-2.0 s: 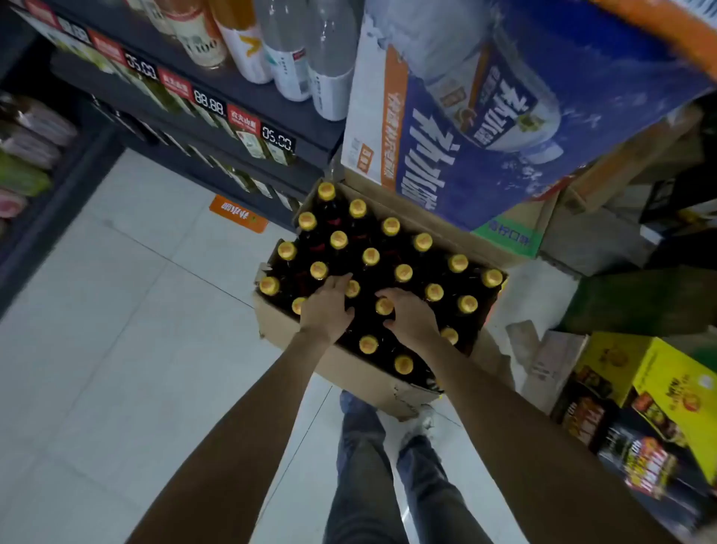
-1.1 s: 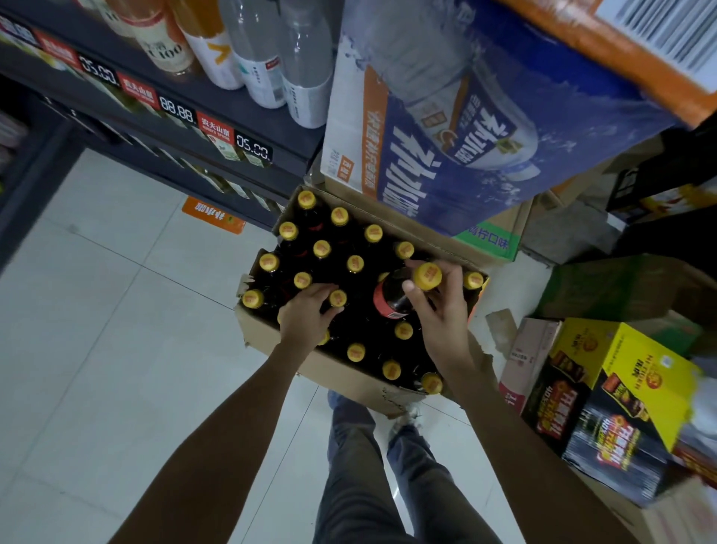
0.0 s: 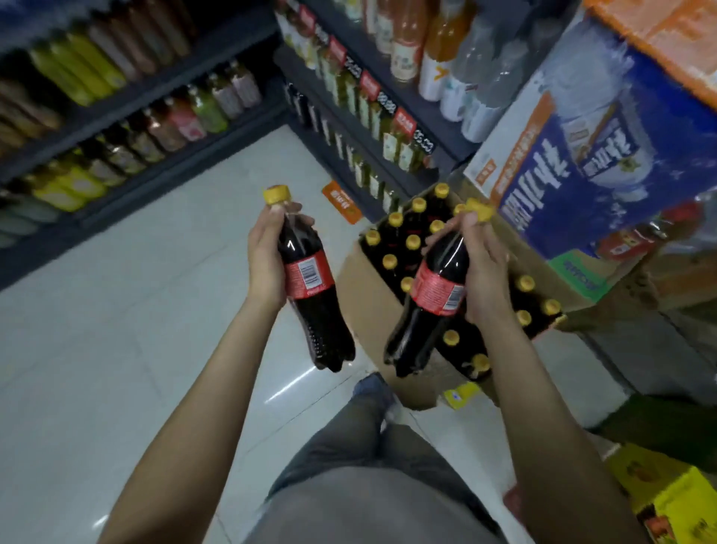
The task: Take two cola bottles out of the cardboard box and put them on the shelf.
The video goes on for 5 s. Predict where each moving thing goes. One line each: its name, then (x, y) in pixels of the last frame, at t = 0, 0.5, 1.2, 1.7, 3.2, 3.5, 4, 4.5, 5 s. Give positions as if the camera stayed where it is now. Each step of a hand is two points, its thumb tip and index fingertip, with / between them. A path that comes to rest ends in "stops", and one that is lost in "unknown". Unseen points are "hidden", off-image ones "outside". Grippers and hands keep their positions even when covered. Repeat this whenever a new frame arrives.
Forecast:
yellow-capped cola bottle: (311, 280) (31, 364) outside outside outside outside outside outside hidden
yellow-capped cola bottle: (439, 292) (73, 303) outside outside outside outside outside outside hidden
left hand: (280, 204)/(300, 212) outside/(1, 298) outside outside outside outside outside outside outside
right hand: (462, 210)/(442, 231) (44, 203)/(77, 235) outside outside outside outside outside outside outside

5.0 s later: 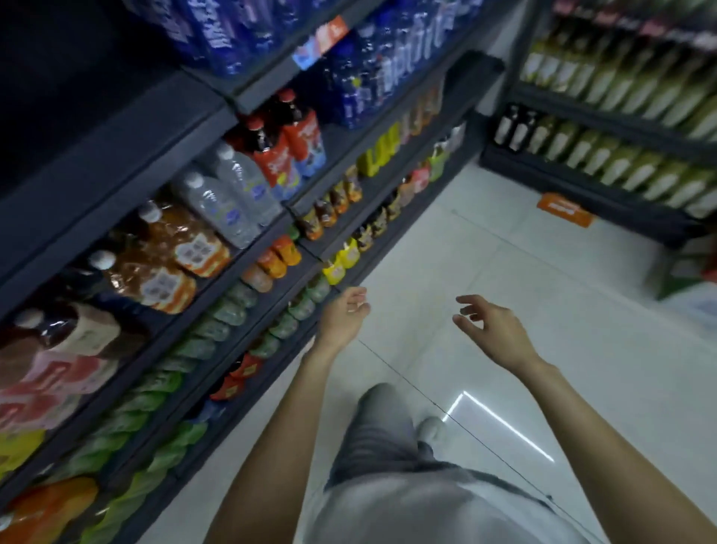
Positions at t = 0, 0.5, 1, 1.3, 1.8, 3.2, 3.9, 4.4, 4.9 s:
yellow-capped cola bottle: hidden outside outside outside outside outside outside (335, 137) outside
yellow-capped cola bottle: hidden outside outside outside outside outside outside (394, 70) (43, 39)
left hand: (366, 306)/(368, 294) (595, 242)/(591, 237) outside outside outside outside outside (314, 137)/(275, 126) outside
right hand: (454, 315)/(455, 301) outside/(715, 282) outside outside outside outside outside (355, 71)/(336, 63) (15, 48)/outside

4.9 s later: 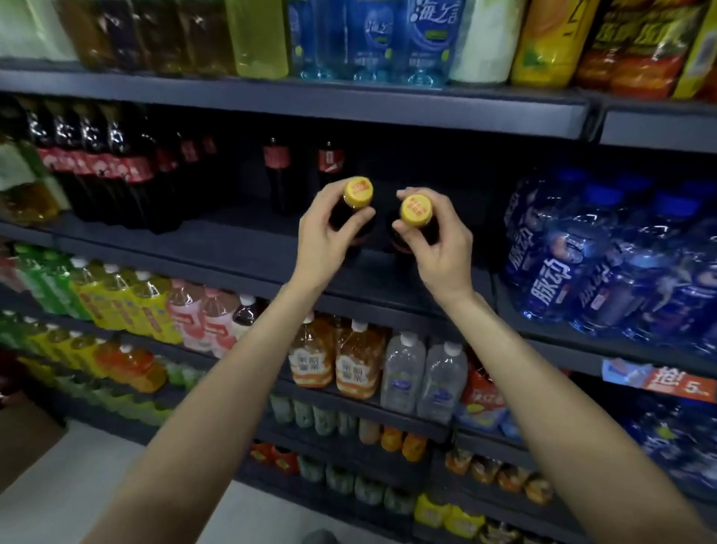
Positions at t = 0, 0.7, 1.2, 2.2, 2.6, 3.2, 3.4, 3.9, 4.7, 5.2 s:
yellow-capped cola bottle: (356, 218) (374, 168) (364, 166) (358, 169) stops
yellow-capped cola bottle: (414, 230) (400, 168) stops
left hand: (368, 209)/(359, 188) (383, 143)/(367, 132) (371, 178)/(358, 136) (433, 321)/(448, 316) outside unknown
right hand: (396, 220)/(405, 199) (389, 144)/(412, 127) (387, 189)/(419, 145) (513, 372)/(519, 360) outside unknown

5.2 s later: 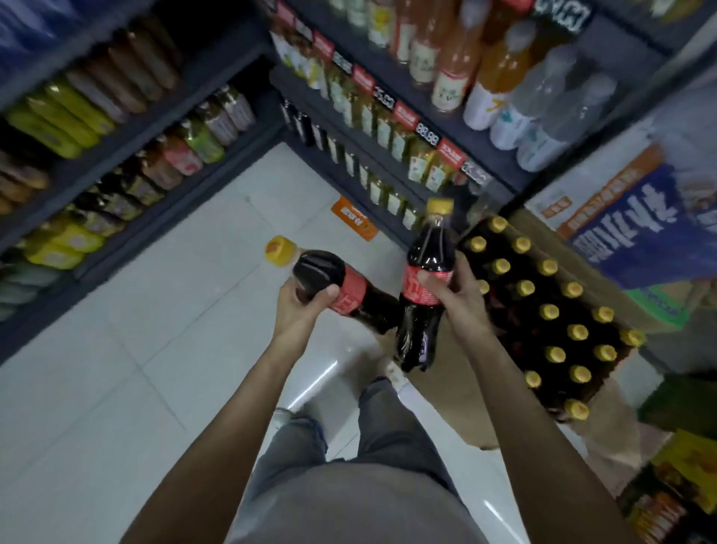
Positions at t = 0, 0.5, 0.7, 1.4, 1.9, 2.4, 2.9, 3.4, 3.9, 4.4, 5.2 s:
yellow-capped cola bottle: (341, 288) outside outside outside outside outside outside outside stops
yellow-capped cola bottle: (426, 286) (19, 376) outside outside outside outside outside outside stops
left hand: (340, 284)/(332, 269) outside outside outside outside outside outside outside outside outside (274, 292)/(286, 291)
right hand: (411, 275)/(431, 247) outside outside outside outside outside outside outside outside outside (363, 413)/(376, 400)

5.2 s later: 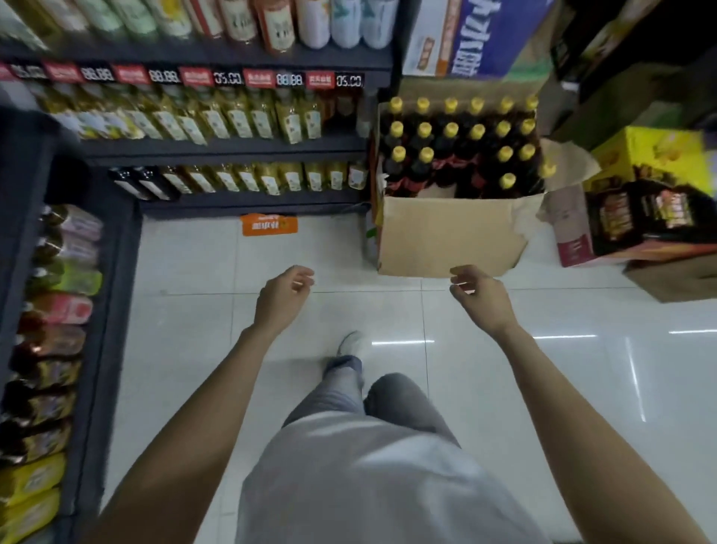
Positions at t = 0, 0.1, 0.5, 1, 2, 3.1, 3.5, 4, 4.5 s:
yellow-capped cola bottle: (395, 164) (395, 164) (395, 164) (396, 173) (198, 533) hidden hidden hidden hidden
yellow-capped cola bottle: (420, 167) (420, 167) (420, 167) (422, 171) (272, 360) hidden hidden hidden hidden
left hand: (306, 286)/(312, 277) (343, 245)/(347, 238) (395, 181)/(386, 170) (404, 182)/(384, 164) (211, 487)/(165, 513) unknown
right hand: (454, 288)/(451, 275) (469, 251)/(465, 238) (440, 188)/(436, 169) (415, 187)/(424, 168) (274, 373)/(251, 339) unknown

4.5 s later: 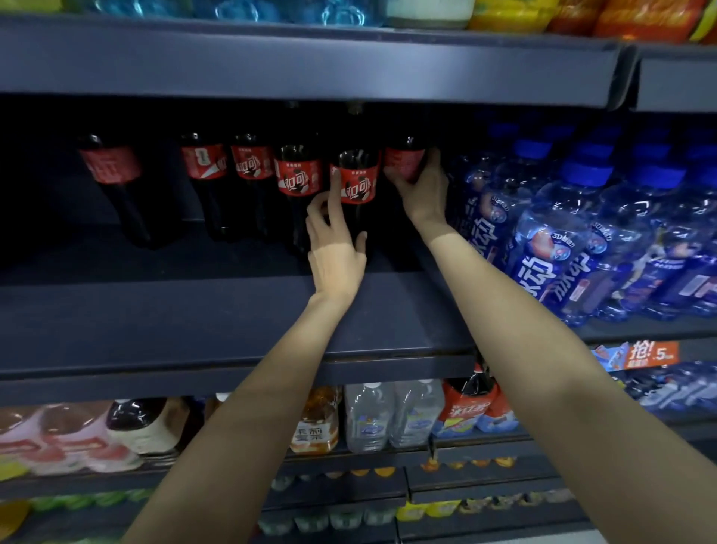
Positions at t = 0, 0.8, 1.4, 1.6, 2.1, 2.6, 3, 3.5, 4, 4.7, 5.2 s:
yellow-capped cola bottle: (355, 185) (373, 202) stops
yellow-capped cola bottle: (406, 166) (420, 180) stops
left hand: (361, 235)/(337, 174) (514, 412)/(525, 396) outside outside unknown
right hand: (386, 170)/(422, 151) (584, 419)/(578, 398) outside unknown

